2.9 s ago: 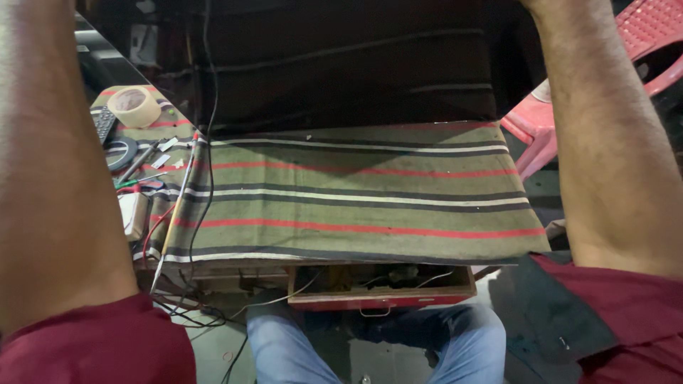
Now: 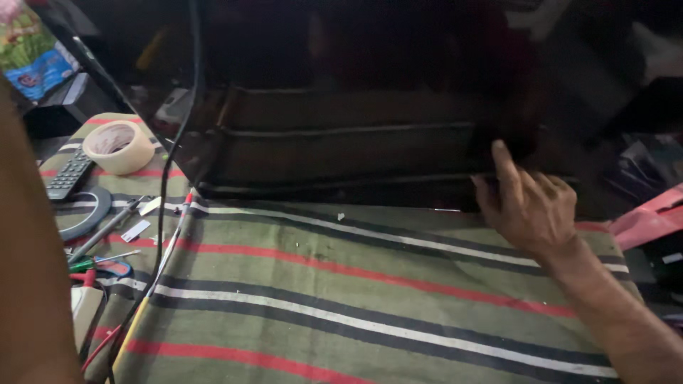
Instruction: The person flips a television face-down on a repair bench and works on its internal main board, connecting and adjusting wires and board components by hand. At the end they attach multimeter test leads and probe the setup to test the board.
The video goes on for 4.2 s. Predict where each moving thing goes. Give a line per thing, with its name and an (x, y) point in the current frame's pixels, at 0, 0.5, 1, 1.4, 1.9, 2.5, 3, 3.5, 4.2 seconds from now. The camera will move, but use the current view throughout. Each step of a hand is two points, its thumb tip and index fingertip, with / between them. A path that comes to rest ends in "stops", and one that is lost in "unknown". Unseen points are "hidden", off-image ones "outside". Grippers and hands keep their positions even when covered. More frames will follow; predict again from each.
black flat-screen television: (363, 69) (361, 71) (394, 104) (417, 170) (441, 342) (417, 289) (417, 281) (411, 279) (405, 277)
right hand: (478, 179)/(494, 140) (486, 174)/(499, 139) outside unknown

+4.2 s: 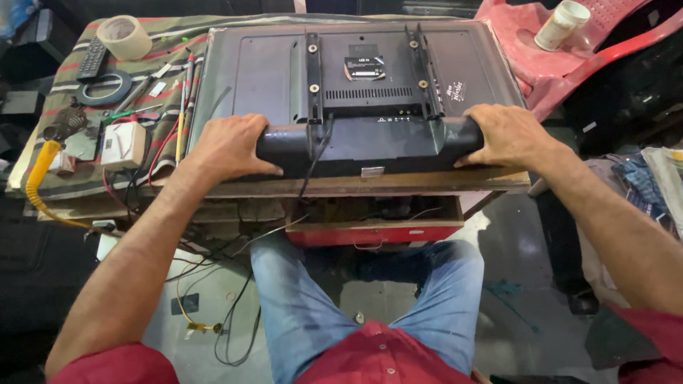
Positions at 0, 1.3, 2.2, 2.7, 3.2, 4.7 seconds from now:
black plastic TV back cover: (369, 125) (376, 126) (374, 134) (317, 64) (273, 14) (270, 46)
left hand: (279, 173)/(257, 135) (283, 176)/(264, 134) (248, 219)/(216, 168) (203, 187)/(147, 133) (218, 128)/(171, 81) (249, 97)/(231, 74)
right hand: (458, 167)/(468, 115) (468, 169)/(488, 125) (503, 178)/(504, 122) (480, 89)/(471, 55) (371, 16)/outside (412, 36)/(409, 33)

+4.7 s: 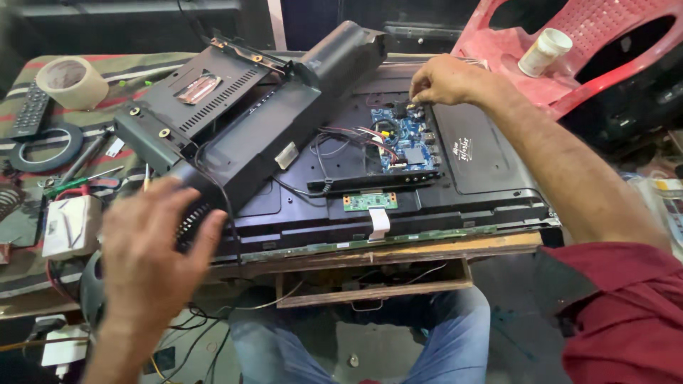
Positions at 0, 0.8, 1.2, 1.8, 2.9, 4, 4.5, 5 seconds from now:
left hand: (217, 219)/(191, 195) (283, 217)/(282, 208) (297, 236)/(291, 221) (303, 265)/(299, 245) (306, 253)/(297, 245) (315, 253)/(312, 246) (336, 272)/(318, 252) (348, 268)/(317, 243)

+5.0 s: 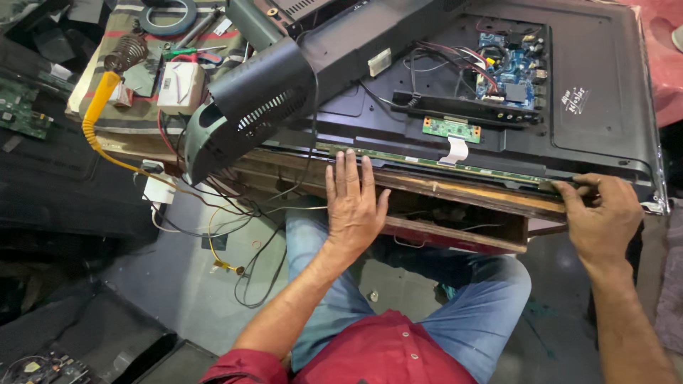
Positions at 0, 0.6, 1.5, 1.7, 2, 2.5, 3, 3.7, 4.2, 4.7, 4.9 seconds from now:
left hand: (387, 193)/(364, 157) (383, 197)/(368, 160) (390, 199)/(381, 163) (389, 198)/(378, 163) (386, 198)/(372, 163) (385, 196)/(371, 162) (386, 170)/(375, 136) (390, 128)/(384, 94) (394, 129)/(388, 95) (422, 96)/(421, 70) (460, 56)/(474, 38)
right hand: (561, 188)/(579, 190) (553, 187)/(575, 181) (564, 207)/(569, 202) (566, 207)/(570, 202) (574, 202)/(578, 198) (590, 146)/(598, 142) (534, 18)/(532, 13) (509, 37)/(516, 32) (516, 34)/(523, 29) (513, 34)/(520, 29) (513, 33)/(519, 24)

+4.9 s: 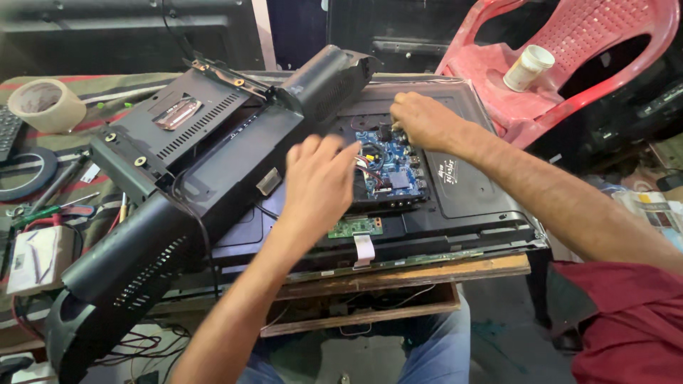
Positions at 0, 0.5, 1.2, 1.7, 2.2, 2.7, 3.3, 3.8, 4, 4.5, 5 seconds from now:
left hand: (350, 169)/(357, 152) (375, 138)/(388, 133) (376, 139)/(388, 136) (378, 137)/(385, 138) (377, 138)/(387, 138) (372, 140)/(390, 136) stops

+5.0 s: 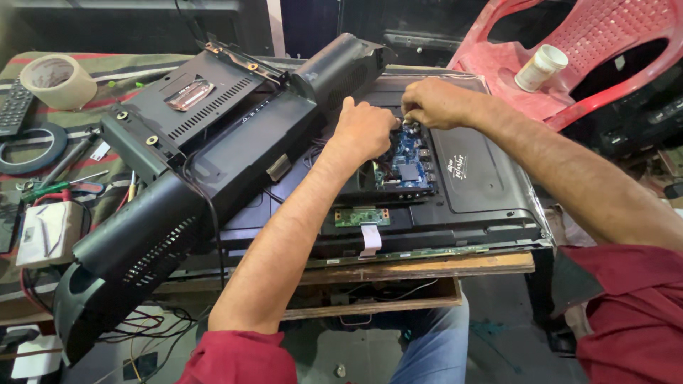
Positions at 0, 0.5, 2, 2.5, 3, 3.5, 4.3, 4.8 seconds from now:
black power plug: (21, 335) (21, 335) (21, 335) (21, 335) (21, 335) (21, 335) (3, 367) (3, 371)
left hand: (382, 132)/(400, 130) (385, 133)/(400, 129) (391, 134)/(409, 128) (403, 126)/(401, 126) (405, 145)/(413, 126) outside (2, 354)/outside outside
right hand: (401, 119)/(398, 115) (401, 121)/(397, 117) (406, 105)/(400, 102) (401, 125)/(396, 116) (418, 118)/(420, 111) (341, 230)/(335, 226) (319, 328)/(311, 324) (321, 320)/(314, 315)

